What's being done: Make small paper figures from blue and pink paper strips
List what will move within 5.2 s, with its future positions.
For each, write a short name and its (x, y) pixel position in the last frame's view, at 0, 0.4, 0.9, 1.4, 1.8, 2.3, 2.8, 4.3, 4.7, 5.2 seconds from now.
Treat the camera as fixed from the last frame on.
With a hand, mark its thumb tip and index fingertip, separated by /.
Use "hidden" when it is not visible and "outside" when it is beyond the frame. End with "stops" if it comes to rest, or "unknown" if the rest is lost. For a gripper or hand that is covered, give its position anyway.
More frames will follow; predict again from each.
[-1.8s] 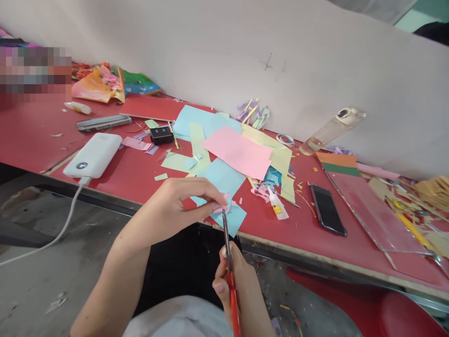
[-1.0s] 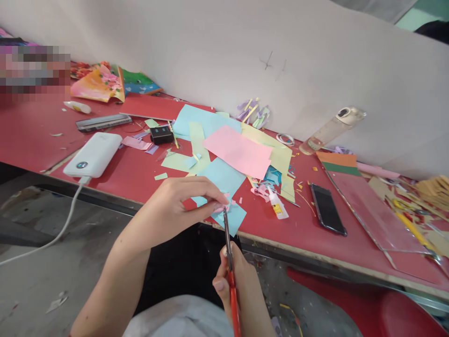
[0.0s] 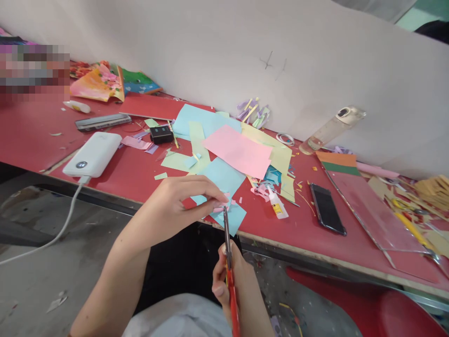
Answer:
scissors with red and yellow handles: (229, 264) (231, 265) (264, 233) (257, 198) (265, 201) stops
blue and pink paper figure: (220, 211) (220, 211) (220, 211) (220, 211) (220, 211) (220, 211) (220, 209) (232, 222) (232, 223) (233, 226)
tiny pink paper piece: (227, 198) (227, 198) (221, 198) (227, 196) (234, 201) (242, 202) (243, 201) (246, 203) stops
left hand: (217, 200)/(226, 206) (220, 202)/(228, 207) (214, 201)/(219, 203) (221, 201)/(221, 201) (229, 201)/(228, 201) (226, 196)/(230, 194) (231, 193)/(232, 190) (233, 210)/(246, 203) stops
right hand: (198, 275)/(220, 266) (201, 270)/(222, 266) (250, 232)/(259, 225) (256, 201)/(254, 199) (236, 205)/(233, 209) (247, 202)/(245, 207) stops

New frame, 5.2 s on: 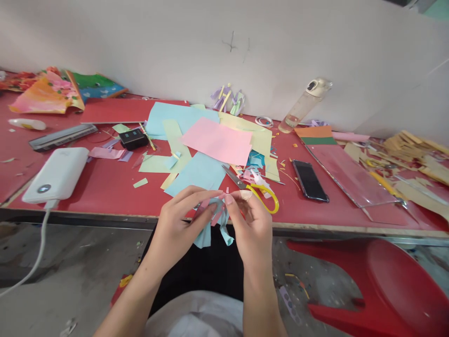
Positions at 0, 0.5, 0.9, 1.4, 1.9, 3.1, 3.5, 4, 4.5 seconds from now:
blue and pink paper figure: (213, 219) (214, 220) (207, 225) (215, 231) (206, 219) (209, 232) (207, 233) stops
tiny pink paper piece: (224, 196) (224, 196) (224, 207) (225, 194) (215, 197) (216, 203) (216, 206) stops
left hand: (214, 204)/(224, 195) (214, 207)/(223, 196) (215, 204)/(213, 200) (196, 203)/(208, 198) (207, 218)/(216, 209) (207, 209)/(209, 206) (205, 215)/(216, 208) (202, 218)/(218, 206) (202, 217)/(215, 207)
right hand: (226, 194)/(224, 200) (227, 194)/(225, 202) (229, 207)/(229, 210) (227, 198)/(225, 200) (217, 204)/(215, 204) (219, 202)/(220, 209) (219, 203)/(221, 211) (216, 205)/(221, 215) (216, 205)/(220, 215)

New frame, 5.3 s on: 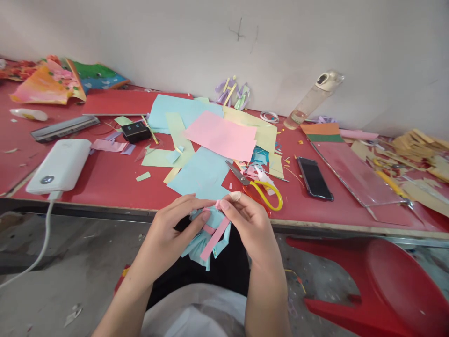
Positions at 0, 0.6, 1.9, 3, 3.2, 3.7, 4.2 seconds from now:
left hand: (207, 212)/(219, 202) (209, 210)/(217, 201) (208, 206)/(215, 210) stops

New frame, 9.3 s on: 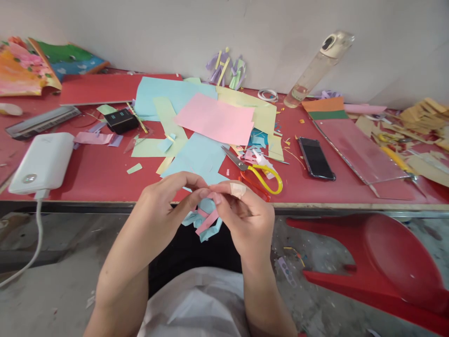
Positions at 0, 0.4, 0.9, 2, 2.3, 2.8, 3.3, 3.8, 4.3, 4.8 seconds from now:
blue and pink paper figure: (206, 218) (206, 215) (206, 214) (204, 212) (204, 212) (204, 213) (205, 229) (205, 227) (196, 234) (194, 230)
tiny pink paper piece: hidden hidden hidden (213, 192) (213, 190) (214, 190) (216, 201) (220, 196) (221, 202) (213, 203)
left hand: (206, 187)/(205, 195) (208, 185)/(205, 193) (210, 185)/(210, 190) (208, 185)/(207, 196) (210, 185)/(208, 195) (211, 184)/(207, 193) (218, 193)/(214, 202) (221, 186)/(214, 199) (231, 200)/(222, 208) (222, 202)/(219, 209)
right hand: (213, 194)/(210, 191) (215, 190)/(211, 191) (218, 188)/(216, 194) (215, 189)/(214, 196) (217, 187)/(215, 194) (216, 189)/(216, 194) (216, 200)/(221, 195) (220, 195)/(224, 188) (221, 202)/(221, 203) (215, 201)/(219, 209)

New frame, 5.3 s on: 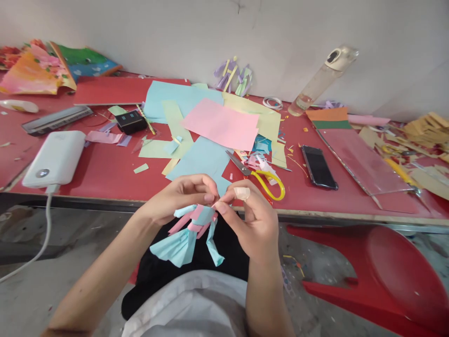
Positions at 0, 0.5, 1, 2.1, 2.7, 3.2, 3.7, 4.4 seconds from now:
blue and pink paper figure: (196, 227) (199, 216) (199, 216) (204, 216) (185, 238) (195, 248) (193, 259) (202, 234)
tiny pink paper piece: (215, 205) (214, 199) (213, 194) (215, 195) (217, 205) (214, 216) (193, 239) (209, 214)
left hand: (221, 196)/(216, 197) (214, 196)/(213, 195) (211, 193)/(209, 199) (211, 195)/(213, 198) (196, 198)/(195, 206) (183, 217)/(188, 224) (205, 232)/(188, 237) (204, 212)/(208, 216)
right hand: (217, 201)/(222, 209) (217, 194)/(220, 201) (217, 194)/(217, 198) (219, 195)/(219, 199) (228, 204)/(220, 204) (218, 215)/(216, 217) (192, 237)/(198, 245) (214, 216)/(216, 218)

